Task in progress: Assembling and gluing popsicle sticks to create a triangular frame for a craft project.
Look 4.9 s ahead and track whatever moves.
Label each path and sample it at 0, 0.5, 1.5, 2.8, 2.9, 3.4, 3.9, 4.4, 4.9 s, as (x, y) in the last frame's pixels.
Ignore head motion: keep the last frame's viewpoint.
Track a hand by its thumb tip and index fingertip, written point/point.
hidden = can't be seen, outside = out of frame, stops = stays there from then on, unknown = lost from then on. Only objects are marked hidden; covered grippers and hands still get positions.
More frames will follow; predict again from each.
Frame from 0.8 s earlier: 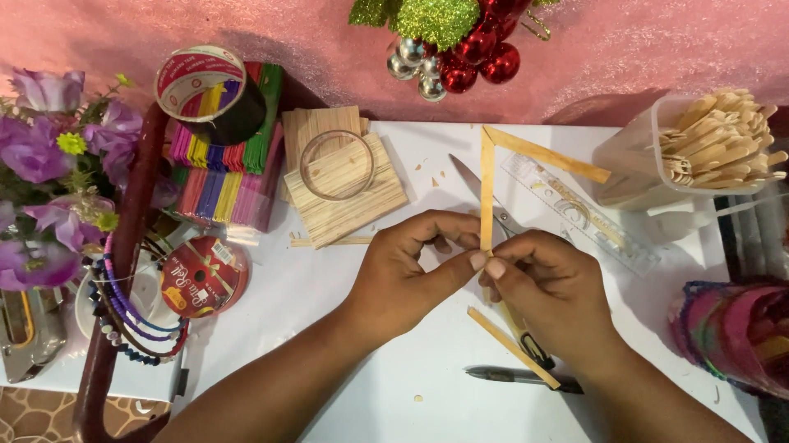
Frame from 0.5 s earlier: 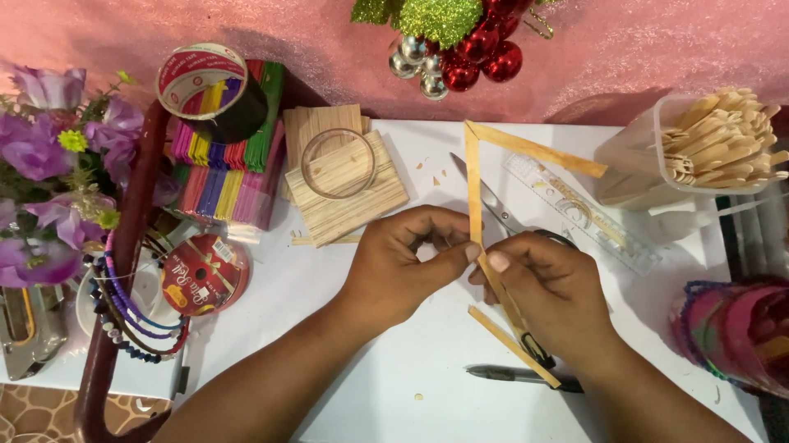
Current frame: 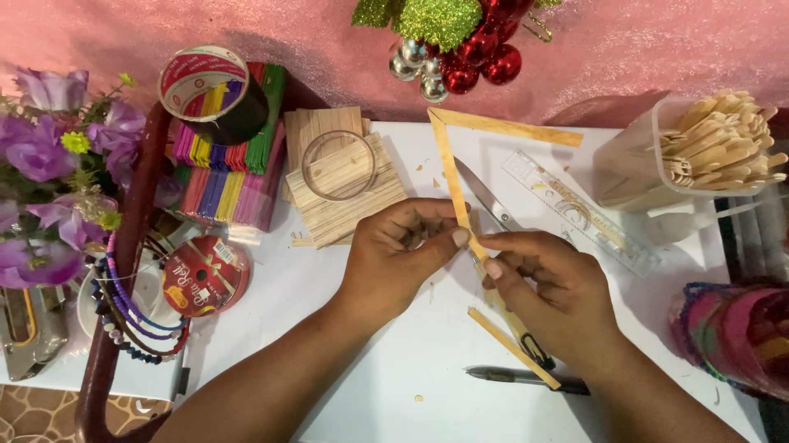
V-shaped pair of glued popsicle sticks: (444, 148) (437, 156) (402, 177) (419, 179) (427, 169) (429, 162) (390, 198) (389, 210) (391, 217)
single narrow popsicle stick: (493, 273) (501, 270) (518, 268) (520, 272) (520, 271) (522, 269) (492, 245) (494, 240) (497, 240)
left hand: (466, 235)/(462, 211) (468, 238)/(464, 214) (458, 237)/(461, 217) (470, 244)/(462, 244) (468, 245)/(465, 243) (468, 246)/(468, 235) (468, 239)/(464, 233) (468, 235)/(450, 232) (468, 238)/(451, 232)
right hand: (494, 265)/(484, 239) (493, 260)/(482, 242) (496, 262)/(484, 244) (497, 261)/(488, 247) (498, 263)/(490, 246) (494, 266)/(492, 251) (499, 250)/(493, 242) stops

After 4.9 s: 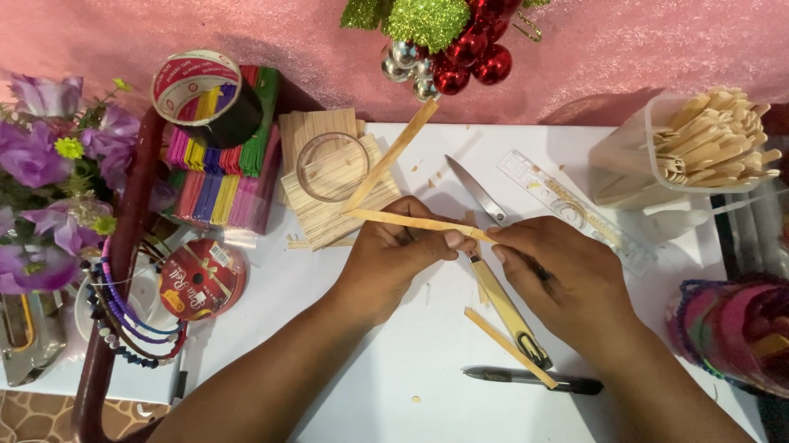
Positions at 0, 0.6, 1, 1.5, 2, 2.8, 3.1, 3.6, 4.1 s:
V-shaped pair of glued popsicle sticks: (386, 218) (470, 145) (497, 160) (485, 147) (480, 136) (505, 135) (507, 127) (500, 129) (499, 131)
single narrow popsicle stick: (492, 240) (509, 253) (521, 239) (519, 225) (514, 216) (510, 212) stops
left hand: (463, 238)/(447, 233) (452, 236)/(452, 224) (461, 242)/(467, 237) (453, 235)/(453, 226) (437, 224)/(440, 214) (430, 216)/(424, 203) (429, 216)/(429, 206) (427, 214)/(423, 203) (427, 216)/(421, 198)
right hand: (499, 246)/(490, 238) (506, 243)/(507, 261) (495, 238)/(497, 244) (548, 242)/(575, 193) (567, 219)/(574, 180) (577, 217)/(572, 202) (578, 213)/(575, 202) (575, 217)/(570, 203) (575, 220)/(573, 204)

